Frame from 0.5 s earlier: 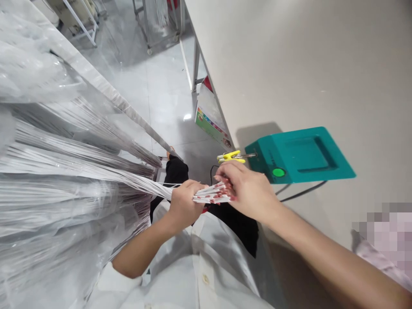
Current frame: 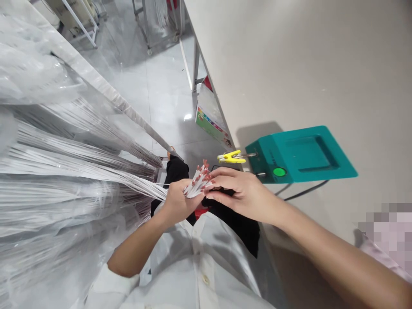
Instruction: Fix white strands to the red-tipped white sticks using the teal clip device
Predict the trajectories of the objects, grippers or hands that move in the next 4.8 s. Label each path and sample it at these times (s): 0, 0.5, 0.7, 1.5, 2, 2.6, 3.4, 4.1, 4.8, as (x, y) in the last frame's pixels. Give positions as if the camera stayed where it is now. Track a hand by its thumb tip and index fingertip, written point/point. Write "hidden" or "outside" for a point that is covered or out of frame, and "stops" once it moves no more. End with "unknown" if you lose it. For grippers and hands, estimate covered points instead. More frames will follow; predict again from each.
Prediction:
bundle of red-tipped white strands: (197, 184) (194, 182) (196, 182) (184, 186) (188, 185) (197, 193) (186, 180) (189, 183) (184, 180)
left hand: (204, 192)/(199, 196) (205, 190)/(203, 193) (205, 190)/(203, 195) (204, 189)/(205, 190) (202, 185)/(202, 191) (202, 194)/(200, 197) (197, 181)/(198, 181) (199, 182)/(199, 183) (200, 183)/(200, 182)
right hand: (211, 191)/(204, 191) (218, 188)/(211, 181) (215, 192)/(207, 191) (210, 184)/(208, 186) (215, 184)/(210, 185) (211, 185)/(209, 189) (213, 182)/(209, 180) (206, 182)/(203, 182) (203, 177)/(203, 179)

